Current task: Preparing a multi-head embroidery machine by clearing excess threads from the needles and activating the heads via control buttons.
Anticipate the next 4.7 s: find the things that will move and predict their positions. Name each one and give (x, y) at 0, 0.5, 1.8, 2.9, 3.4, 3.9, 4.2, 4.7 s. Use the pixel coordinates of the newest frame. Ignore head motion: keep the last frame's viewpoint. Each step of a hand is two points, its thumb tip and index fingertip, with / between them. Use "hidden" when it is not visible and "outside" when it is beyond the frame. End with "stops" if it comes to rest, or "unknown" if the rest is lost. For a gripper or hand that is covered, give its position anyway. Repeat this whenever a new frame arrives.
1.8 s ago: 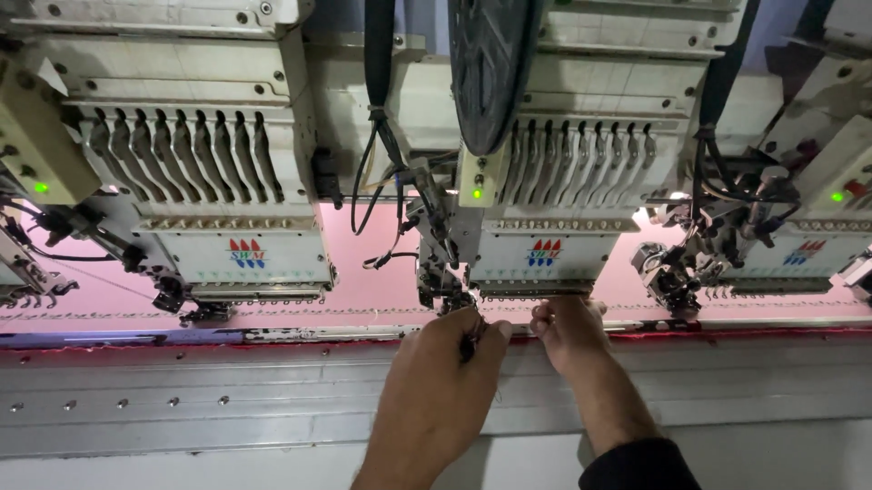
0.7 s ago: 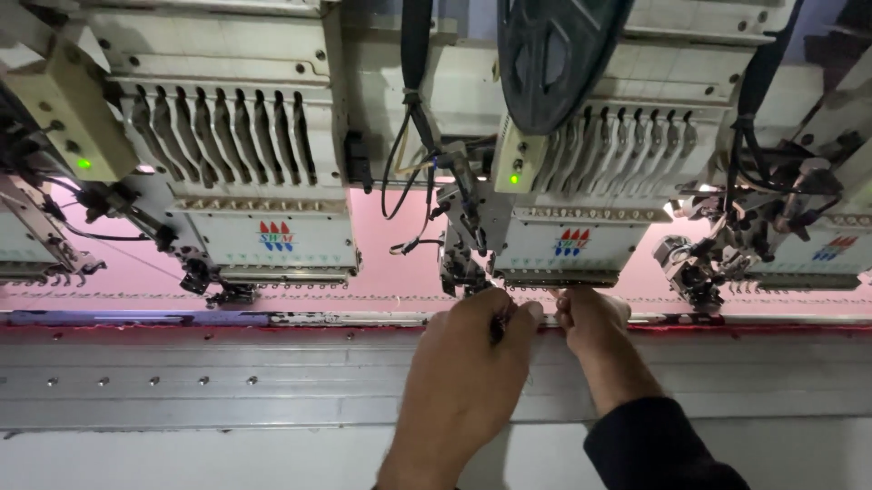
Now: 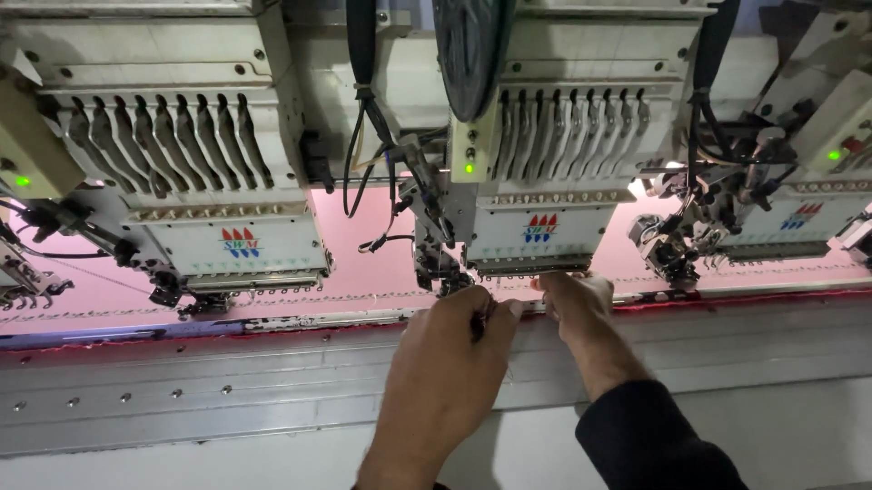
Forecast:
tangle of dark red thread scraps: (478, 325) (466, 319) hidden hidden (450, 413) (440, 398) (442, 401) (439, 423)
left hand: (512, 303)/(484, 354) (505, 303)/(492, 344) (238, 339)/(231, 380) (442, 328)/(452, 334) (424, 330)/(451, 340) (421, 324)/(418, 356) (434, 314)/(479, 349) (426, 337)/(439, 365)
right hand: (539, 287)/(559, 282) (555, 311)/(612, 320) (526, 294)/(502, 287) (411, 461)/(389, 474) (447, 361)/(443, 367) (499, 310)/(481, 317) (465, 352)/(456, 354) (512, 316)/(488, 326)

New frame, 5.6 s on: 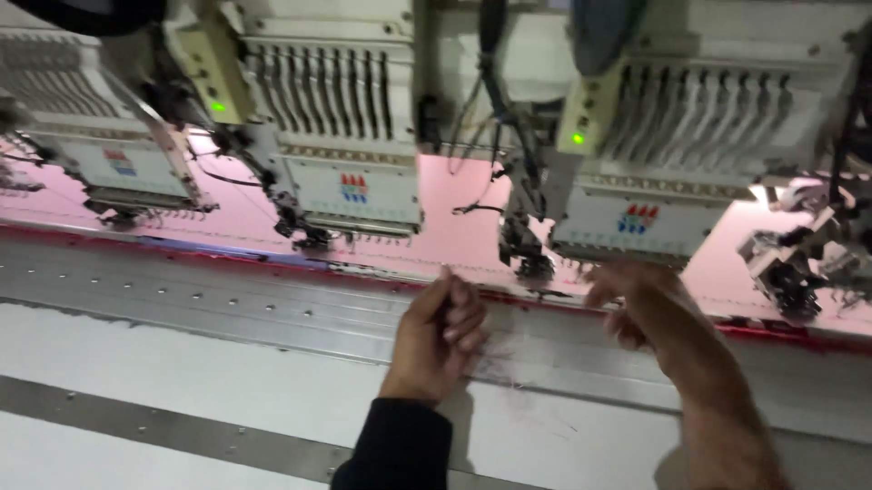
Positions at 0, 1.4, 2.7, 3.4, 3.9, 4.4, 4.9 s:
tangle of dark red thread scraps: (493, 365) (207, 282) (212, 282) (221, 291) (233, 295) (227, 297) (235, 301)
left hand: (453, 268)/(457, 301) (206, 203)/(189, 226) (208, 207)/(194, 226) (222, 212)/(209, 232) (238, 216)/(226, 236) (231, 219)/(220, 239) (240, 226)/(251, 238)
right hand: (599, 267)/(592, 277) (382, 222)/(377, 223) (373, 224)/(380, 214) (372, 220)/(380, 221) (357, 226)/(390, 224) (383, 228)/(377, 221) (335, 220)/(343, 233)

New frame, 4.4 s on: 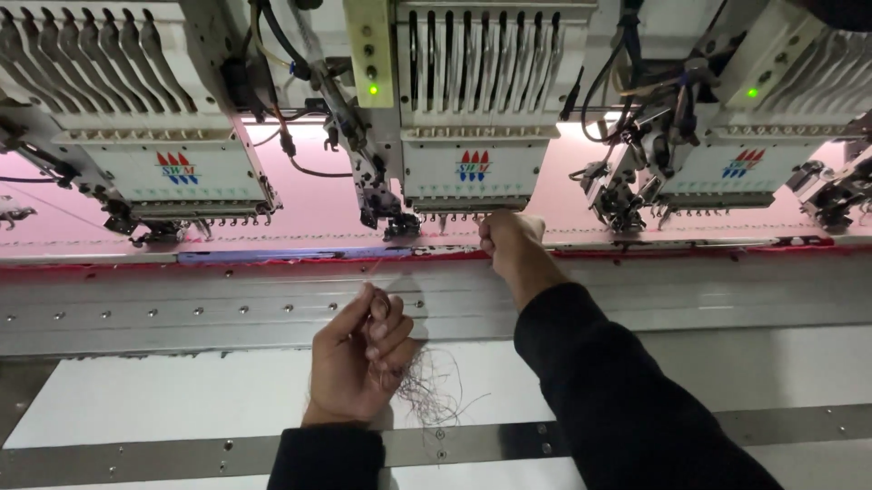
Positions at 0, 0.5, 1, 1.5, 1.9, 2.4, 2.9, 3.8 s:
tangle of dark red thread scraps: (424, 389) (418, 387) (401, 311) (394, 311) (390, 311) (412, 276) (487, 326) (454, 234)
left hand: (370, 289)/(376, 320) (374, 292)/(393, 302) (393, 261)/(403, 251) (420, 234)/(437, 213) (374, 230)/(384, 214) (378, 212)/(361, 208) (489, 273)/(494, 239) (406, 200)/(419, 211)
right hand: (491, 234)/(484, 228) (474, 245)/(501, 259) (490, 220)/(468, 220) (427, 298)/(396, 305) (469, 209)/(460, 203) (472, 220)/(443, 219) (468, 290)/(460, 306) (454, 304)/(423, 314)

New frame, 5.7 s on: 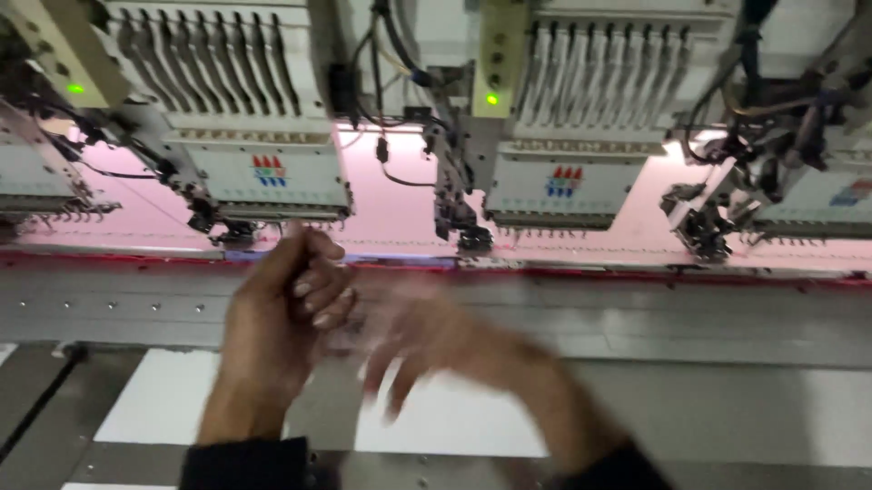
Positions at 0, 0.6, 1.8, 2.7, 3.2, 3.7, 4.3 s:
tangle of dark red thread scraps: (352, 327) outside outside outside outside (28, 374) (769, 326)
left hand: (309, 226)/(343, 262) outside outside outside outside outside/(25, 326) (786, 308)/(751, 271)
right hand: (396, 330)/(354, 318) (160, 252)/(217, 227) (154, 250)/(203, 233) (26, 236)/(41, 226) outside (77, 470)/outside outside/(871, 489)

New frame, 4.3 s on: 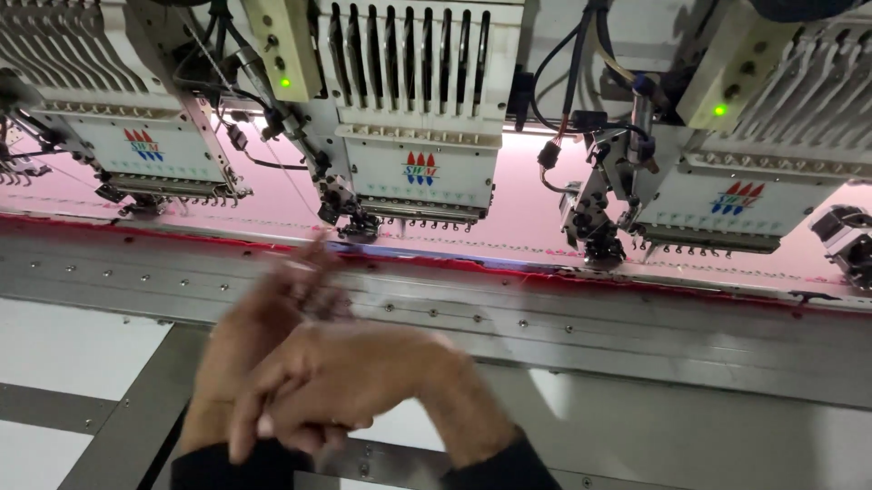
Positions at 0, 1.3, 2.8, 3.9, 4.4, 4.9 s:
tangle of dark red thread scraps: (316, 299) hidden (333, 349) hidden hidden hidden
left hand: (307, 281)/(340, 249) (347, 291)/(377, 272) (302, 269)/(320, 300) unknown
right hand: (266, 420)/(240, 444) (307, 396)/(282, 415) (407, 214)/(415, 207) unknown

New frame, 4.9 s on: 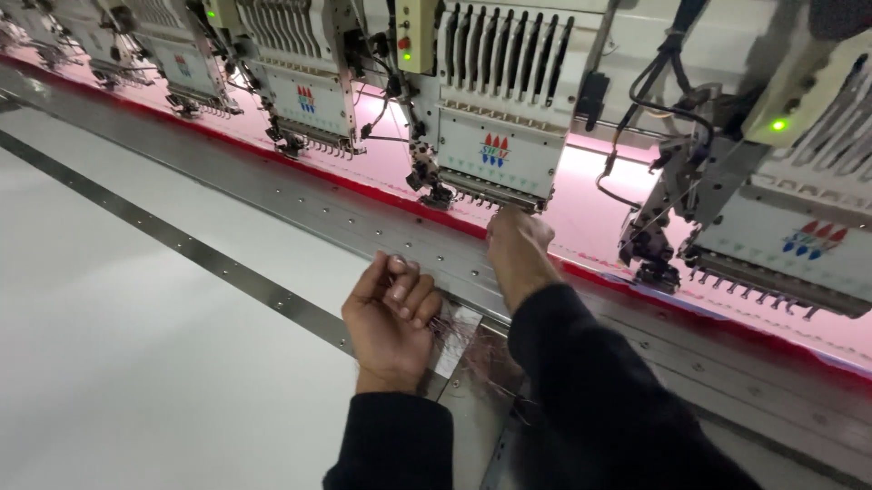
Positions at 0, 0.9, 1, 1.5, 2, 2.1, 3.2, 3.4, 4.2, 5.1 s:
tangle of dark red thread scraps: (470, 346) (560, 283) (564, 285) (578, 334) (548, 300) (542, 315) (532, 254) (508, 261) (565, 273) (584, 270)
left hand: (388, 252)/(403, 267) (531, 226)/(536, 213) (512, 224)/(515, 216) (561, 233)/(560, 217) (529, 228)/(524, 231) (542, 225)/(549, 239) (486, 204)/(493, 210) (456, 214)/(467, 217) (535, 215)/(552, 228) (562, 220)/(583, 222)
right hand: (528, 250)/(537, 248) (609, 232)/(582, 224) (629, 201)/(613, 201) (608, 292)/(598, 306) (616, 209)/(602, 202) (584, 219)/(575, 217) (594, 263)/(566, 254) (620, 211)/(604, 207) (624, 211)/(625, 214) (657, 183)/(645, 176)

